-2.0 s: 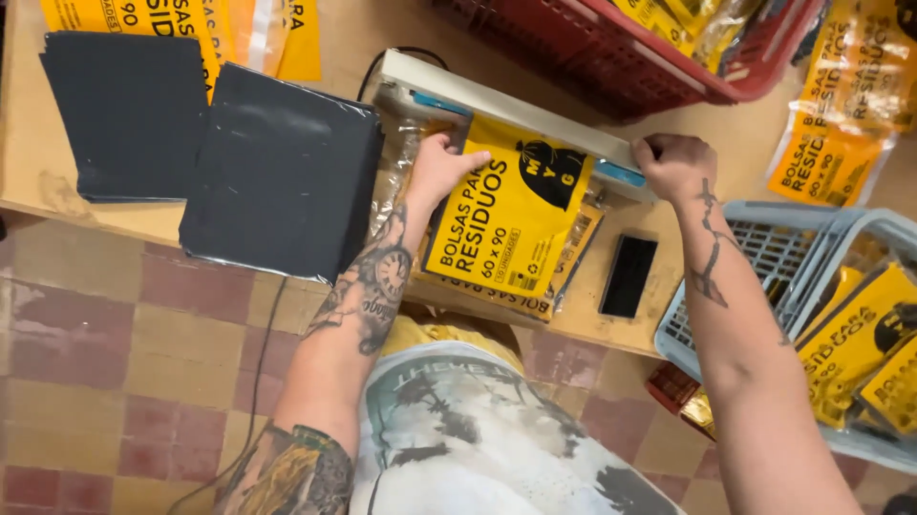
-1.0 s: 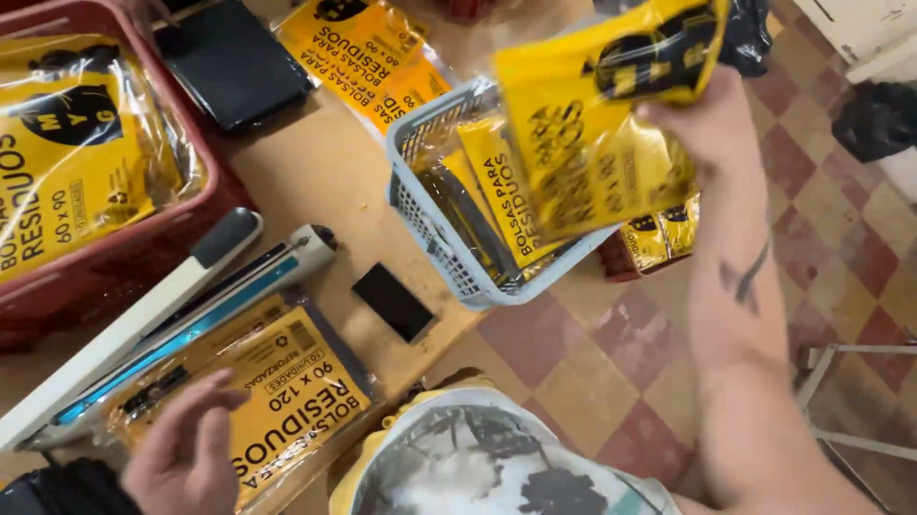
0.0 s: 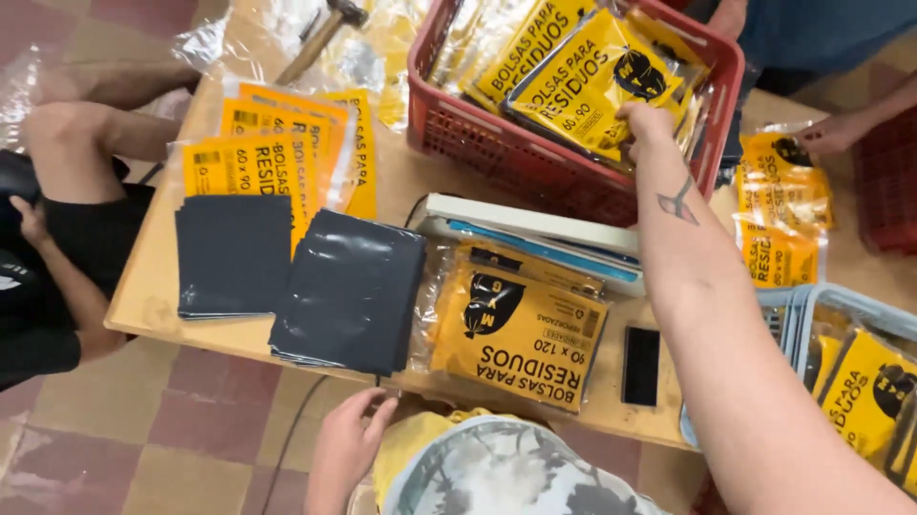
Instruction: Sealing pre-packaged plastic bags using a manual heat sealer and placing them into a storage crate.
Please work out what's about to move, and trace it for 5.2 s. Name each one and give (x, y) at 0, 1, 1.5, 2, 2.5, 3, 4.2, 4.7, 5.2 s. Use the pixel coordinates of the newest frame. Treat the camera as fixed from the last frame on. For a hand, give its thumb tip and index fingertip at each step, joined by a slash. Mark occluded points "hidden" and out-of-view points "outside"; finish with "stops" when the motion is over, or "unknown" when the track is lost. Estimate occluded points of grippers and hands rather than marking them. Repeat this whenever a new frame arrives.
yellow 60x90 trash bag pack: (599, 89) (533, 350) (527, 325) (534, 314) (527, 313) (524, 315) (708, 425) (898, 419) (884, 406)
yellow 60x90 trash bag pack: hidden hidden hidden hidden hidden hidden (623, 129) (623, 129) (633, 111)
left hand: (394, 403)/(391, 399) (498, 312)/(496, 303) (498, 258)/(483, 251) (512, 263)/(487, 260) (512, 263)/(487, 262) (507, 266)/(485, 262) (714, 412)/(709, 407) (556, 364)/(558, 349) (424, 415)/(419, 399)
right hand: (619, 117)/(632, 115) (566, 330)/(574, 332) (601, 270)/(593, 280) (629, 251)/(658, 269) (613, 258)/(611, 254) (608, 257)/(611, 254) (764, 474)/(716, 414) (898, 384)/outside (623, 154)/(656, 157)

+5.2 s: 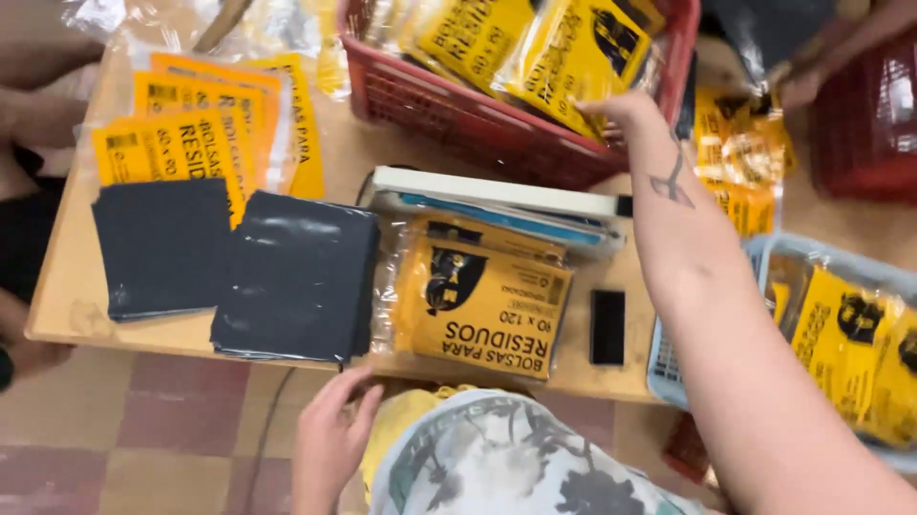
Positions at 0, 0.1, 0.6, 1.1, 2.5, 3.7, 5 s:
manual heat sealer with white lever: (504, 203) (504, 203) (504, 203) (504, 203) (504, 203) (483, 212) (510, 202)
yellow 60x90 trash bag pack: (580, 60) (588, 48) (582, 35) (574, 103) (488, 300) (486, 285) (511, 296)
left hand: (378, 392)/(373, 376) (342, 398)/(340, 384) (366, 348)/(372, 332) (485, 117)/(494, 156) (469, 261)/(447, 243) (455, 234)/(446, 239) (496, 264)/(506, 243)
right hand: (573, 107)/(607, 109) (576, 108)/(601, 109) (611, 61)/(629, 43) (602, 136)/(620, 122) (556, 232)/(546, 243) (577, 220)/(578, 217) (721, 254)/(711, 239)

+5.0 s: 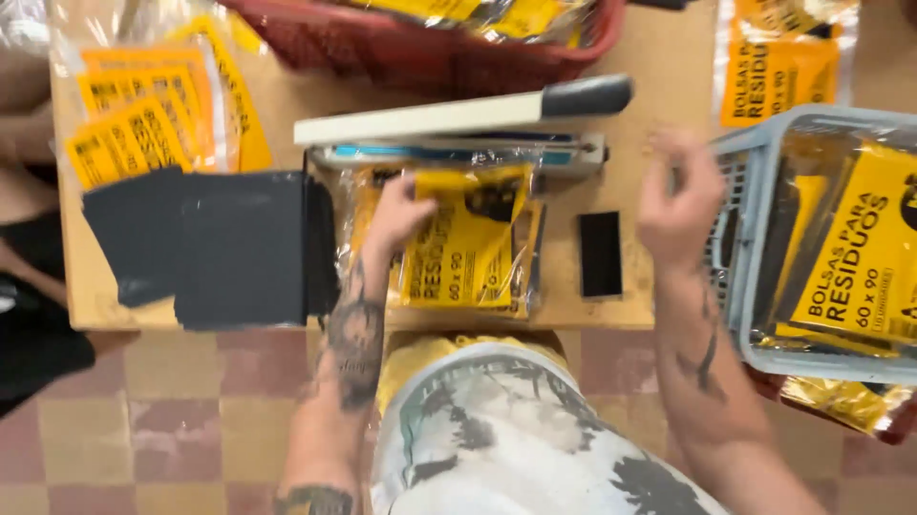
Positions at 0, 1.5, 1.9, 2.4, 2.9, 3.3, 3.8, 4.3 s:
manual heat sealer with white lever: (461, 124) (461, 124) (461, 124) (461, 124) (461, 124) (452, 148) (451, 151) (457, 153)
yellow 60x90 trash bag pack: (466, 239) (837, 244) stops
yellow 60x90 trash bag pack: hidden outside outside (462, 266) (467, 236) (464, 232) (474, 233) (481, 233)
left hand: (434, 209)/(447, 183) (291, 366)/(293, 354) (246, 282)/(251, 260) (397, 231)/(396, 223) (428, 201)/(414, 190) (423, 182)/(408, 190) (413, 180)/(412, 185) (415, 182)/(414, 186)
right hand: (666, 159)/(651, 142) outside outside (504, 227)/(506, 219) (605, 158)/(586, 155) (548, 132)/(580, 151) (554, 133)/(575, 148) (563, 137)/(569, 136)

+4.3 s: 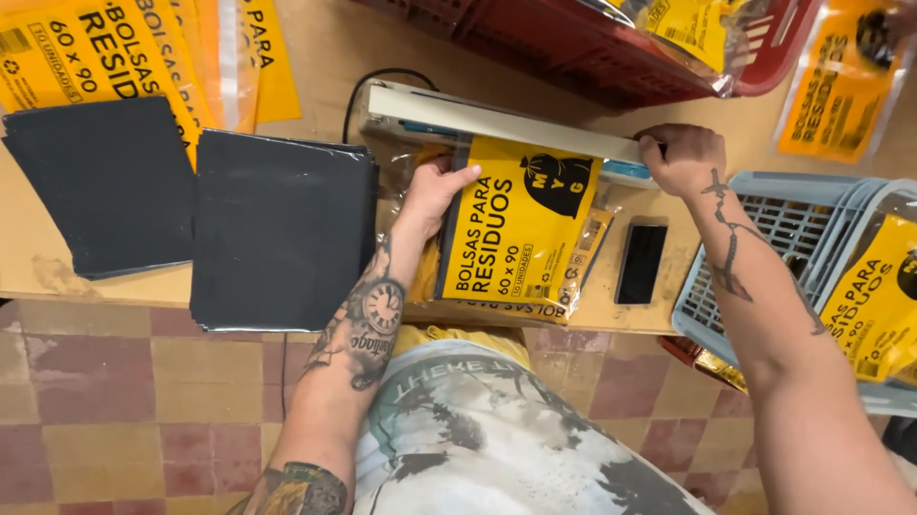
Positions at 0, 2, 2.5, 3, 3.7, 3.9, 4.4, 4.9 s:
manual heat sealer with white lever: (516, 132) (550, 112) (550, 112) (550, 112) (550, 112) (550, 112) (522, 137) (522, 135)
yellow 60x90 trash bag pack: (521, 222) (877, 327) stops
yellow 60x90 trash bag pack: hidden outside outside (844, 162) (544, 264) (545, 258) (535, 252) (526, 242)
right hand: (641, 141)/(640, 137) outside outside outside (625, 184)/(608, 191) (767, 196)/(741, 195) (641, 153)/(649, 155) (643, 154)/(645, 146)

